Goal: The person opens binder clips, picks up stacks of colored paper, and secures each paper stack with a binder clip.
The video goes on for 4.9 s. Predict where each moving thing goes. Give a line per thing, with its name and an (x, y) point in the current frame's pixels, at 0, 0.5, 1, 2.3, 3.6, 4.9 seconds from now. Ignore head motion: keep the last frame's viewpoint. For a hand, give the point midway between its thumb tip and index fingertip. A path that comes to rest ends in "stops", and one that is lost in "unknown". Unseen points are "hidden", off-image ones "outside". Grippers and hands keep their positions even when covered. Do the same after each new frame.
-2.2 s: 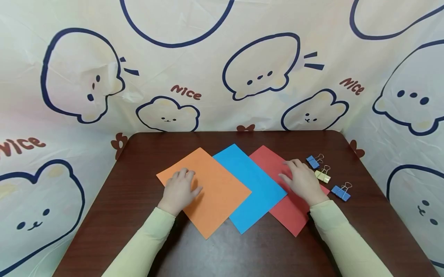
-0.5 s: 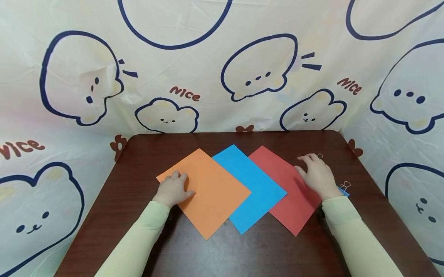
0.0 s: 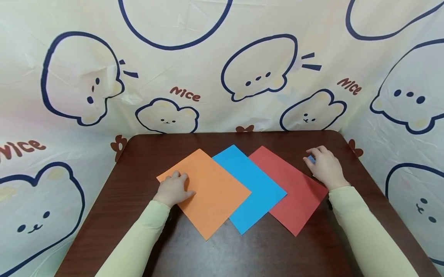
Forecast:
right hand: (302, 156) (309, 152) (312, 152) (316, 158) (307, 159) (302, 159)

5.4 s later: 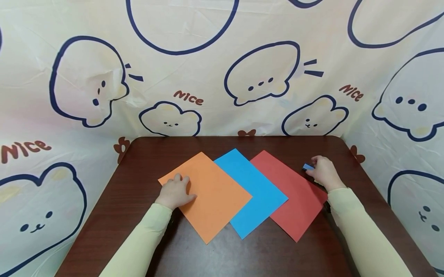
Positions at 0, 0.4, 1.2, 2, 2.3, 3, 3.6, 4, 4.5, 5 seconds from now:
left hand: (187, 188) (187, 188) (187, 188) (178, 182) (167, 180) (162, 181) (162, 180) (163, 175) (163, 173) (168, 171)

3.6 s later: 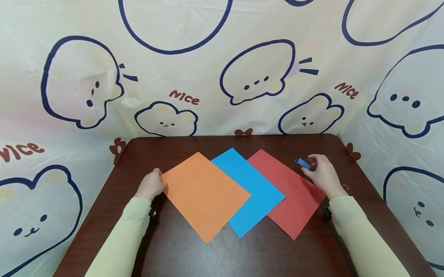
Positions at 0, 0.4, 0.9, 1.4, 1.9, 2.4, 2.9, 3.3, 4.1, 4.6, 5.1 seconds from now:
orange paper stack: (204, 196) (204, 195) (203, 193) (206, 194) (214, 199) (220, 202) (228, 204) (234, 206) (240, 211) stops
blue binder clip: (304, 163) (304, 163) (304, 163) (301, 163) (297, 164) (291, 163) (282, 163) (273, 164) (257, 166) (251, 165) (250, 165)
left hand: (159, 181) (159, 176) (160, 173) (165, 171) (175, 171) (184, 170) (195, 171) (202, 171) (210, 172) (213, 173) (213, 174)
right hand: (302, 164) (302, 164) (302, 164) (300, 164) (296, 164) (290, 163) (279, 163) (270, 163) (254, 165) (248, 165) (246, 163)

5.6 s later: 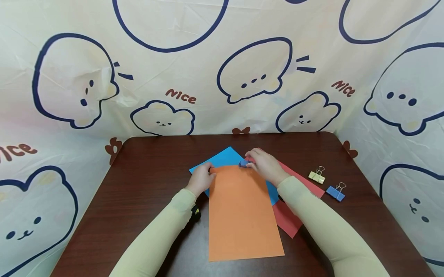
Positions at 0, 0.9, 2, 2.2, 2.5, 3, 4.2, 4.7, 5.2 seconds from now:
blue binder clip: (245, 164) (241, 167) (240, 168) (239, 168) (240, 168) (240, 168) stops
right hand: (242, 161) (237, 163) (235, 166) (235, 165) (235, 166) (234, 164) (255, 172) (261, 188) (261, 195)

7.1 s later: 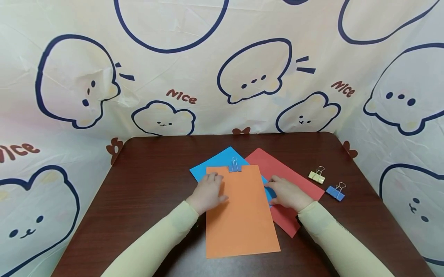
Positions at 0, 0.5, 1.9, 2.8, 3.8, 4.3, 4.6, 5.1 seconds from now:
orange paper stack: (238, 209) (238, 209) (229, 204) (213, 196) (204, 191) (199, 188) (197, 187) (194, 185)
blue binder clip: (235, 168) (235, 168) (227, 164) (214, 158) (206, 154) (202, 153) (200, 151) (198, 150)
left hand: (220, 187) (232, 215) (220, 218) (204, 207) (196, 201) (192, 198) (189, 197) (187, 195)

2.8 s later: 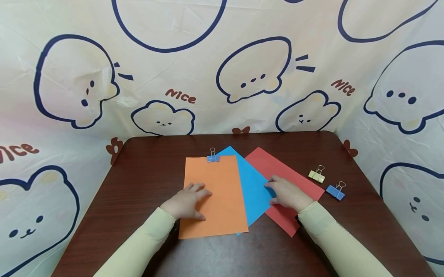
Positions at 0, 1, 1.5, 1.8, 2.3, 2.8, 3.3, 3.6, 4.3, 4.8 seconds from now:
orange paper stack: (212, 195) (204, 190) (199, 188) (197, 186) (194, 184) (193, 184) (194, 183) (194, 183) (191, 182) (184, 180)
blue binder clip: (213, 158) (205, 154) (202, 152) (199, 151) (197, 150) (197, 150) (197, 150) (197, 150) (195, 149) (189, 147)
left hand: (204, 207) (195, 200) (191, 198) (189, 197) (186, 195) (189, 194) (203, 199) (206, 201) (202, 200) (195, 198)

